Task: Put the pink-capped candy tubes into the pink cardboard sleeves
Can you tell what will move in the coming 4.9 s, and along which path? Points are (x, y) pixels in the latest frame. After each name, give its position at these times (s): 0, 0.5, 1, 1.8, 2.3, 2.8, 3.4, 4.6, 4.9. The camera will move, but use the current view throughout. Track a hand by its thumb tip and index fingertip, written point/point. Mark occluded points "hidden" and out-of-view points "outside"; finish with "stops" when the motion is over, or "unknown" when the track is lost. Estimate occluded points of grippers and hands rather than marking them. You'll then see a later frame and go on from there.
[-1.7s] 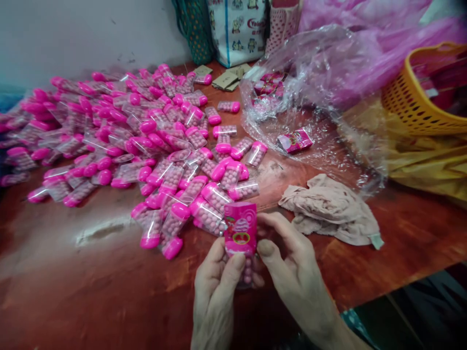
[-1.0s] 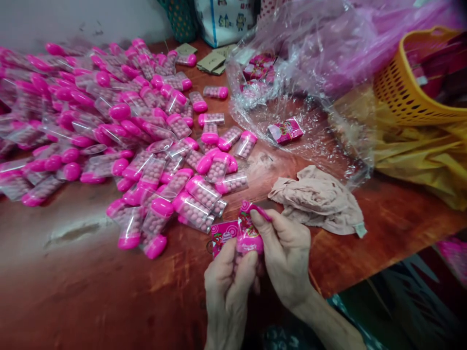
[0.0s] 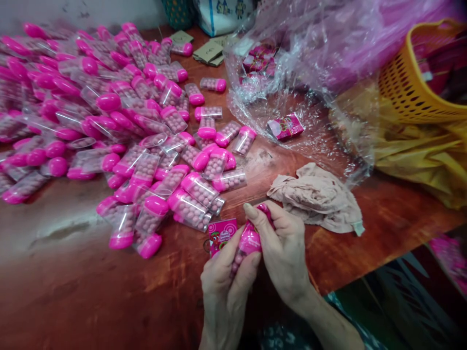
pink-capped clear candy tube: (245, 252) (238, 254) (233, 252) (246, 261) (245, 262) (188, 265) (178, 268) stops
pink printed sleeve: (262, 214) (255, 217) (250, 214) (249, 215) (250, 223) (248, 234) (233, 247) (198, 239) (195, 238)
left hand: (256, 252)/(252, 237) (240, 244)/(238, 226) (243, 247)/(239, 231) (268, 259)/(255, 243) (265, 263)/(258, 252) (187, 262)/(186, 252) (216, 265)/(211, 263) (192, 260)/(180, 266) (191, 252)/(185, 257)
right hand: (249, 208)/(258, 236) (245, 221)/(243, 241) (235, 216)/(244, 237) (232, 210)/(244, 226) (233, 218)/(249, 236) (237, 229)/(239, 244) (224, 242)/(228, 265) (208, 258)/(204, 253) (207, 258)/(202, 264)

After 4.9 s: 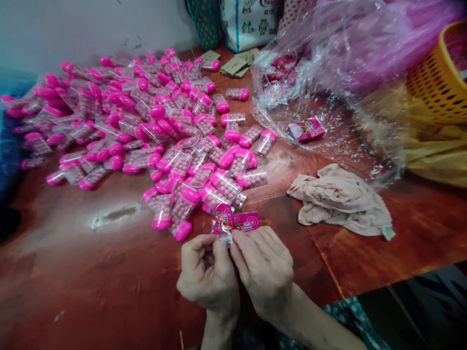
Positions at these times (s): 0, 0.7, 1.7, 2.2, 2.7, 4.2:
pink-capped clear candy tube: (209, 247) (209, 247) (209, 247) (209, 247) (204, 253) (223, 270)
pink printed sleeve: (223, 223) (213, 250) (178, 261) (191, 267) (150, 269) (188, 262)
left hand: (219, 236)/(216, 238) (197, 236)/(200, 233) (159, 246)/(160, 248) (177, 249)/(183, 246) (124, 260)/(132, 260) (167, 247)/(175, 244)
right hand: (235, 239)/(229, 245) (235, 252)/(223, 244) (249, 236)/(242, 230) (192, 283)/(197, 293) (184, 290)/(185, 276) (212, 282)/(207, 266)

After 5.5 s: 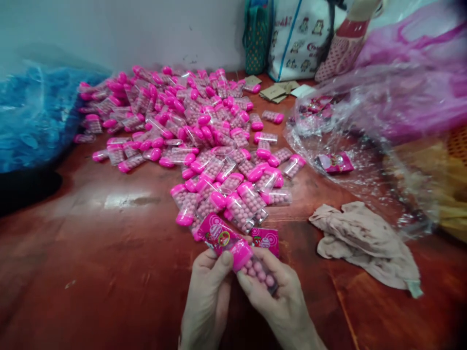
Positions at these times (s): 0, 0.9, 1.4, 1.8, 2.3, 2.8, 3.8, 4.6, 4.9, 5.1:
pink-capped clear candy tube: (253, 267) (277, 270) (269, 273) (265, 258) (268, 252) (268, 258) (259, 248) (271, 254) (277, 253) (275, 251)
pink printed sleeve: (219, 236) (250, 235) (242, 239) (249, 223) (254, 214) (259, 220) (248, 214) (288, 224) (297, 225) (293, 224)
left hand: (232, 251)/(237, 242) (274, 264)/(286, 244) (279, 266)/(289, 262) (253, 236)/(279, 237) (260, 236)/(278, 235) (265, 235)/(282, 231) (247, 227)/(264, 225) (281, 254)/(290, 262) (288, 261)/(290, 262) (288, 257)/(291, 259)
right hand: (238, 278)/(235, 266) (266, 286)/(264, 284) (255, 277)/(245, 264) (268, 271)/(257, 251) (274, 273)/(271, 247) (273, 272)/(267, 250) (268, 266)/(264, 247) (287, 250)/(282, 234) (279, 244)/(276, 251) (283, 245)/(275, 242)

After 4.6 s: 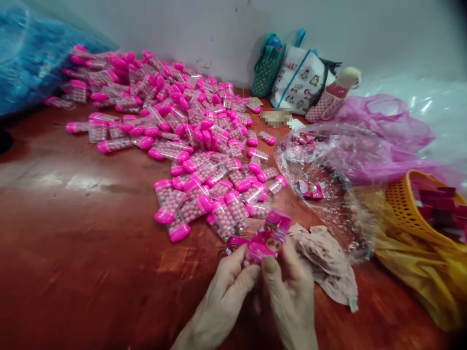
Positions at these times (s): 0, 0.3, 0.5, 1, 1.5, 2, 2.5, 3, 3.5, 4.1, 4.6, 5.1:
pink-capped clear candy tube: (250, 262) (255, 263) (254, 260) (259, 268) (252, 268) (260, 272) (263, 263) (266, 267) (271, 276) (259, 273) (334, 231) (297, 230)
pink printed sleeve: (270, 236) (277, 238) (273, 237) (288, 256) (268, 232) (277, 239) (278, 236) (280, 242) (270, 242) (242, 220) (257, 264) (271, 268)
left hand: (260, 263)/(266, 272) (264, 271)/(265, 273) (265, 267)/(266, 270) (265, 278)/(263, 255) (261, 254)/(258, 272) (263, 253)/(266, 274) (270, 263)/(273, 271) (275, 268)/(282, 273) (268, 253)/(269, 250) (236, 221)/(250, 230) (268, 252)/(268, 261) (274, 258)/(283, 277)
right hand: (267, 259)/(263, 245) (260, 253)/(255, 260) (264, 255)/(255, 252) (262, 250)/(258, 252) (306, 257)/(323, 238) (297, 264)/(287, 241) (271, 256)/(263, 255) (267, 256)/(260, 256) (272, 270)/(260, 252) (260, 265)/(257, 242) (351, 219)/(354, 216) (306, 219)/(313, 215)

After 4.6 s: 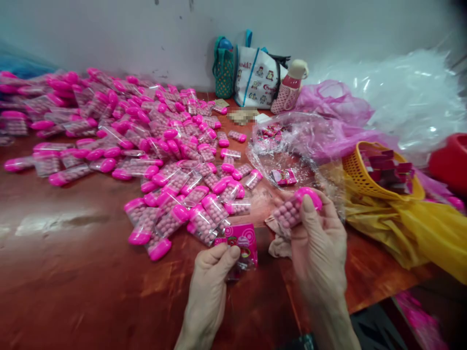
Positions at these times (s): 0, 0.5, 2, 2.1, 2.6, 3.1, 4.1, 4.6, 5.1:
pink-capped clear candy tube: (294, 211) (264, 218) (255, 257) (259, 260) (251, 262) (251, 267) (244, 267) stops
pink printed sleeve: (235, 261) (248, 260) (252, 263) (256, 266) (247, 273) (250, 273) (243, 267) stops
left hand: (243, 246)/(245, 255) (250, 250)/(261, 265) (253, 255)/(257, 246) (258, 259)/(261, 249) (248, 251)/(253, 243) (248, 245)/(251, 240) (242, 239)/(245, 239) (245, 238)/(249, 240) (246, 240)/(250, 239)
right hand: (304, 197)/(308, 193) (269, 206)/(276, 201) (264, 252)/(260, 235) (269, 248)/(263, 238) (250, 258)/(252, 239) (259, 256)/(253, 237) (262, 252)/(256, 246) (263, 252)/(251, 250) (264, 248)/(257, 251)

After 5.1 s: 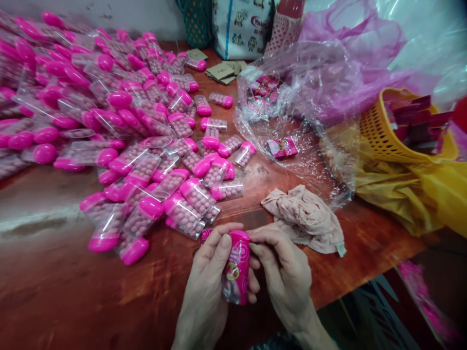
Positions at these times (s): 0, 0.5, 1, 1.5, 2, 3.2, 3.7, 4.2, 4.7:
pink-capped clear candy tube: (236, 266) (250, 273) (255, 276) (252, 269) (251, 261) (260, 251) (257, 249) (256, 258) (237, 288)
pink printed sleeve: (236, 269) (251, 276) (256, 278) (253, 273) (256, 260) (262, 252) (259, 249) (256, 258) (236, 290)
left hand: (235, 234)/(242, 230) (249, 247)/(247, 236) (268, 264)/(252, 243) (259, 253)/(247, 241) (247, 267)/(241, 256) (236, 255)/(241, 265) (242, 254)/(240, 237) (223, 244)/(222, 236) (240, 242)/(241, 238)
right hand: (259, 241)/(250, 248) (270, 248)/(262, 256) (272, 244)/(270, 257) (293, 237)/(290, 246) (266, 263)/(256, 249) (274, 272)/(251, 252) (270, 257)/(257, 247) (260, 270)/(257, 264) (259, 267)/(253, 257)

